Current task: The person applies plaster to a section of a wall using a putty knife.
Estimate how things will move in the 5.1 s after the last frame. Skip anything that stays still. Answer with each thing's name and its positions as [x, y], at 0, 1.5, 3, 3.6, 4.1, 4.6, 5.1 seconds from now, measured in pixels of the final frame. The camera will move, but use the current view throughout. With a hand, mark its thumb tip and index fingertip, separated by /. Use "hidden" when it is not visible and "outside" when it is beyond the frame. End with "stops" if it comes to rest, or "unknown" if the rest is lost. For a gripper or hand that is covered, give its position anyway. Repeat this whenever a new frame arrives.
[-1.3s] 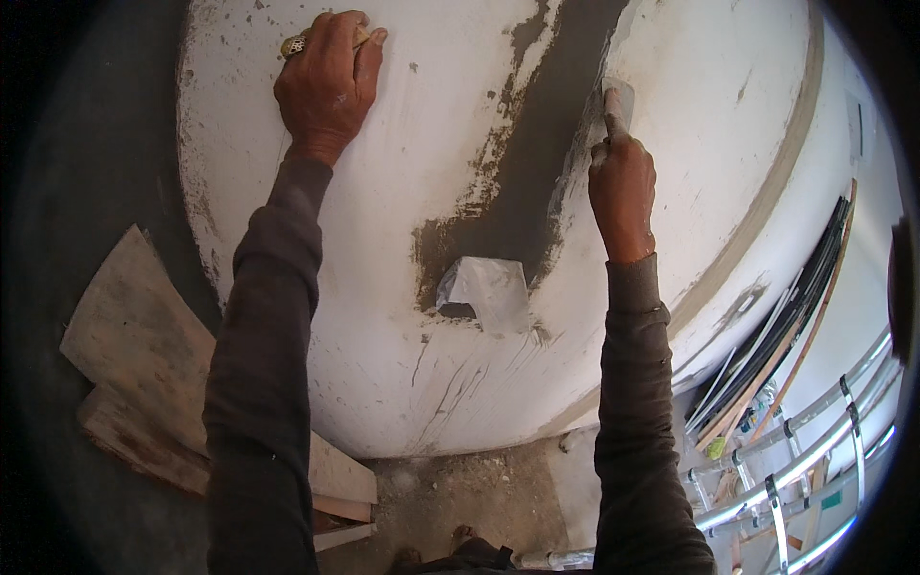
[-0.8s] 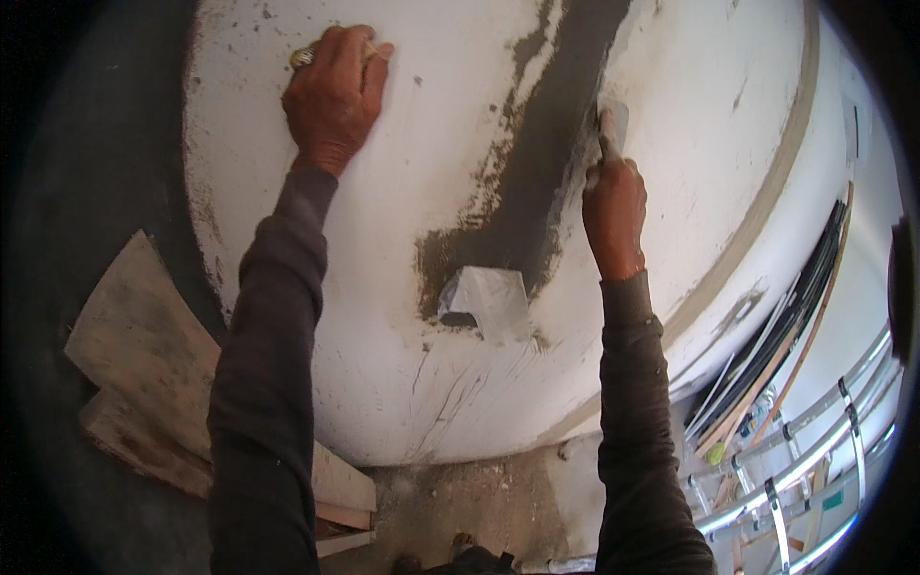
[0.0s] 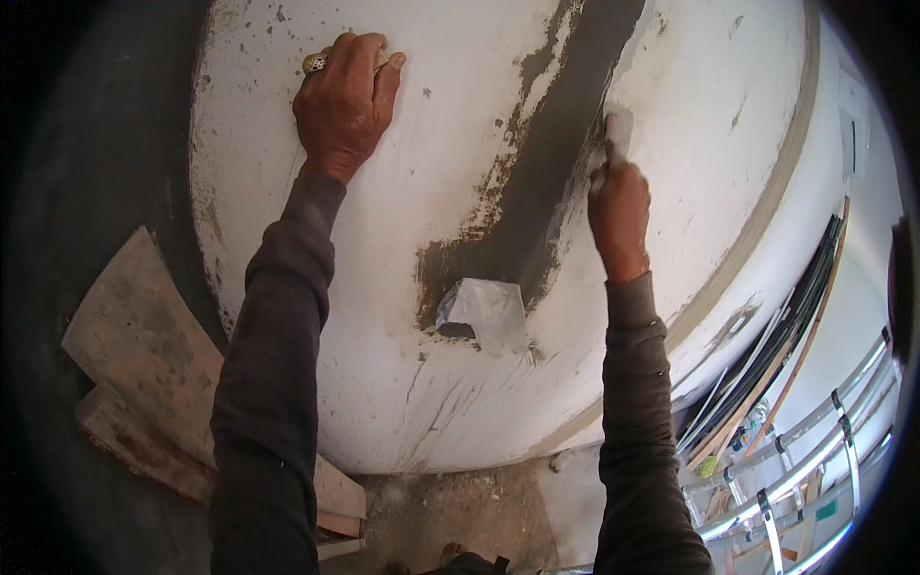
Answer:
metal putty knife with dark handle: [615, 152] [638, 108] [673, 80] hidden hidden hidden [546, 501]
small wooden-handled tool: [349, 60] [352, 59] [358, 61] [347, 70] [342, 68] [329, 63] [322, 57]
left hand: [393, 57]/[381, 43] [398, 60]/[386, 47] [394, 58]/[380, 47] [389, 67]/[375, 57] [384, 66]/[367, 52] [375, 59]/[358, 47] [373, 54]/[349, 40]
right hand: [605, 161]/[609, 134] [626, 132]/[631, 103] [658, 94]/[658, 56] [530, 513]/[536, 505] [518, 506]/[523, 495] [518, 517]/[521, 503] [545, 524]/[547, 495]

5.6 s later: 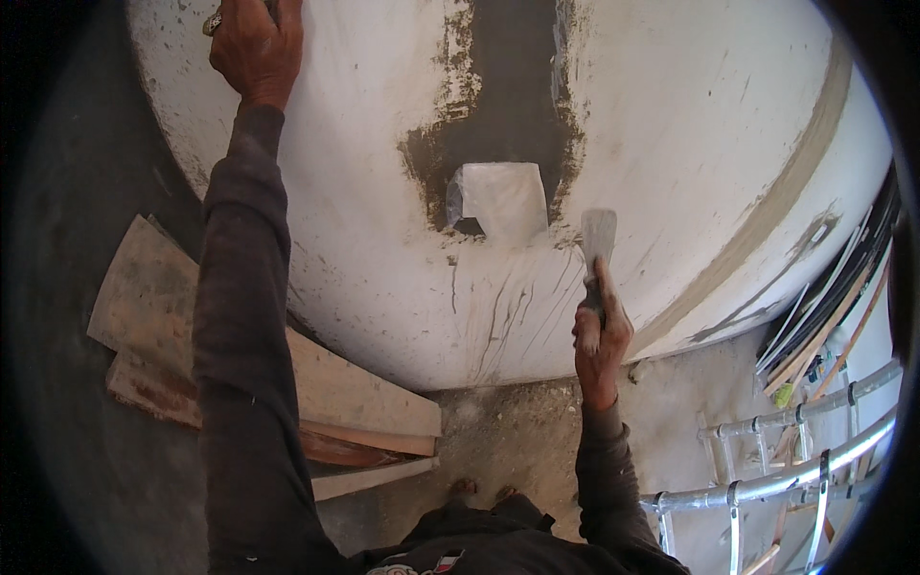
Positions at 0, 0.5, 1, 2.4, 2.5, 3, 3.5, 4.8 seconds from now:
metal putty knife with dark handle: [595, 273] [571, 205] [569, 199] [568, 192] [568, 199] [575, 149] [589, 110] [592, 71]
right hand: [594, 313]/[601, 260] [570, 246]/[573, 194] [568, 239]/[567, 188] [559, 235]/[563, 182] [559, 231]/[562, 181] [566, 201]/[568, 143] [583, 156]/[585, 92] [598, 110]/[590, 44]

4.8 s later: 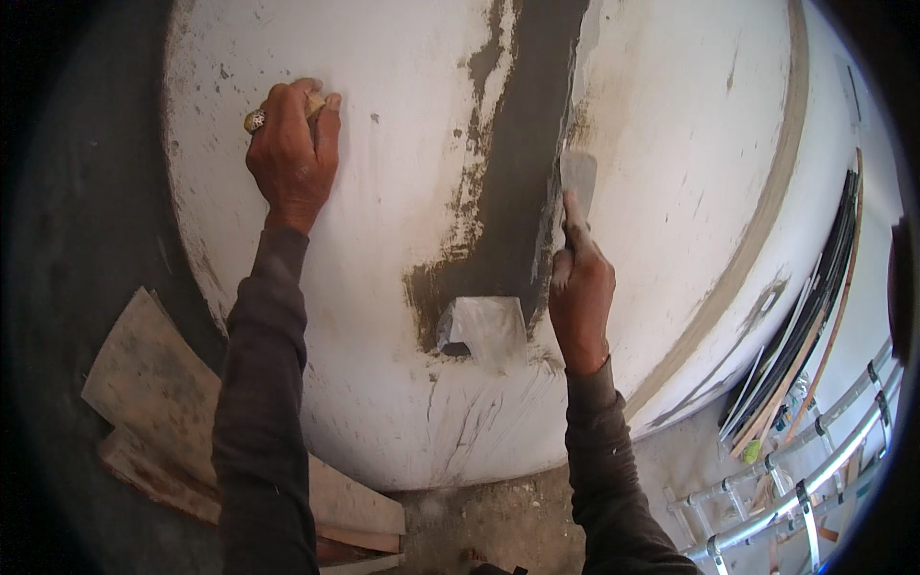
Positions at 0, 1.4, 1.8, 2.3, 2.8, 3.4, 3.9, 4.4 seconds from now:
metal putty knife with dark handle: [576, 216] [596, 139] [601, 128] [592, 169] [587, 195] [597, 144] [601, 136] [593, 189]
right hand: [578, 250]/[577, 192] [593, 192]/[589, 132] [600, 178]/[595, 116] [593, 221]/[587, 158] [588, 231]/[584, 169] [598, 194]/[590, 132] [602, 189]/[594, 125] [587, 232]/[585, 170]

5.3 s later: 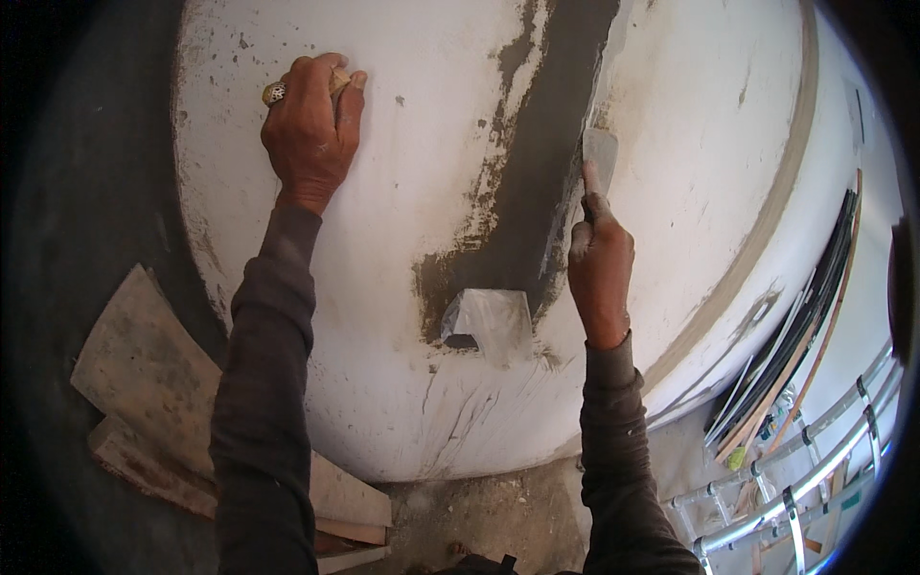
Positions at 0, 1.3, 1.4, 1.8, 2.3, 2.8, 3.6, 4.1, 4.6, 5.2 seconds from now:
metal putty knife with dark handle: [597, 188] [600, 164] [598, 172] [598, 193] [600, 173] [595, 195] [608, 195] [664, 149] [644, 113] [648, 106]
right hand: [591, 220]/[594, 162] [592, 210]/[595, 146] [592, 215]/[593, 151] [588, 225]/[591, 163] [597, 219]/[592, 155] [590, 226]/[592, 165] [614, 234]/[609, 184] [665, 156]/[661, 152] [640, 109]/[645, 91] [643, 105]/[646, 90]

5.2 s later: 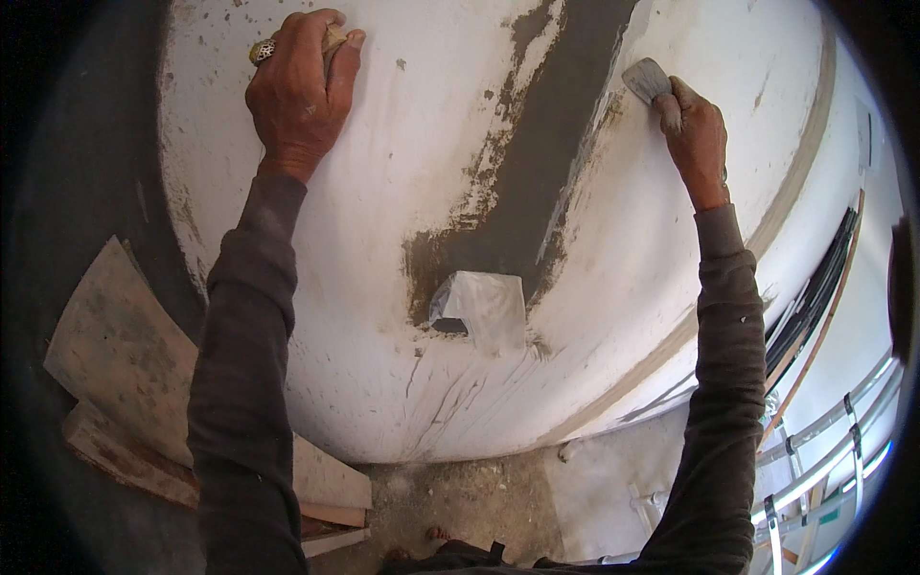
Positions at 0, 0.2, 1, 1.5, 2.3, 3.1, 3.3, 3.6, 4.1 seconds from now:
metal putty knife with dark handle: [663, 98] [647, 116] [653, 100] [643, 119] [620, 156] [612, 170] [630, 138] [609, 173] [628, 145]
right hand: [658, 96]/[662, 82] [649, 108]/[653, 91] [649, 98]/[653, 86] [638, 111]/[644, 99] [617, 150]/[624, 137] [610, 164]/[622, 163] [626, 139]/[637, 140] [607, 168]/[618, 168] [625, 145]/[635, 144]

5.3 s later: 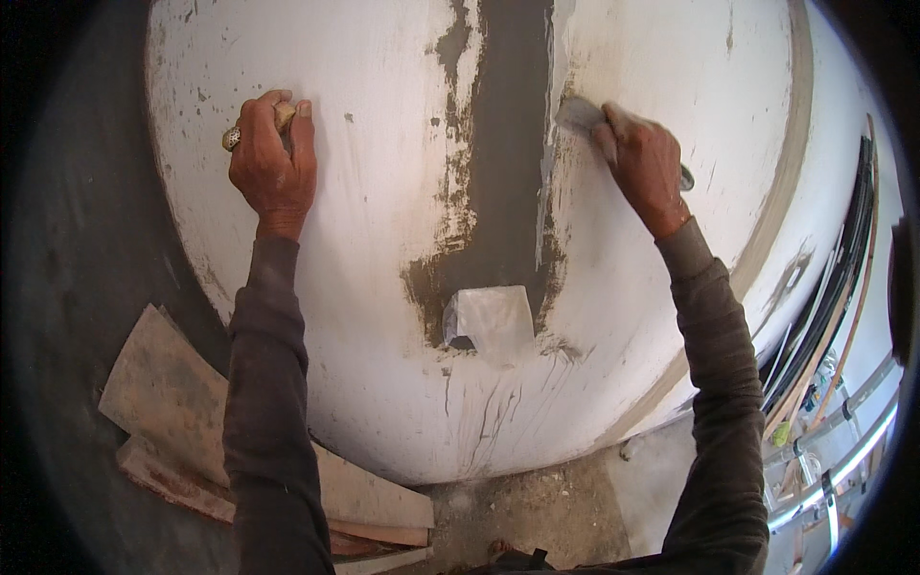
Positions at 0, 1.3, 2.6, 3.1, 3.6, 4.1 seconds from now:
metal putty knife with dark handle: [602, 128] [600, 146] [596, 171] [594, 173] [605, 112] [605, 167]
right hand: [598, 126]/[612, 124] [593, 141]/[602, 134] [591, 169]/[602, 163] [590, 174]/[602, 167] [602, 112]/[594, 85] [594, 170]/[590, 148]

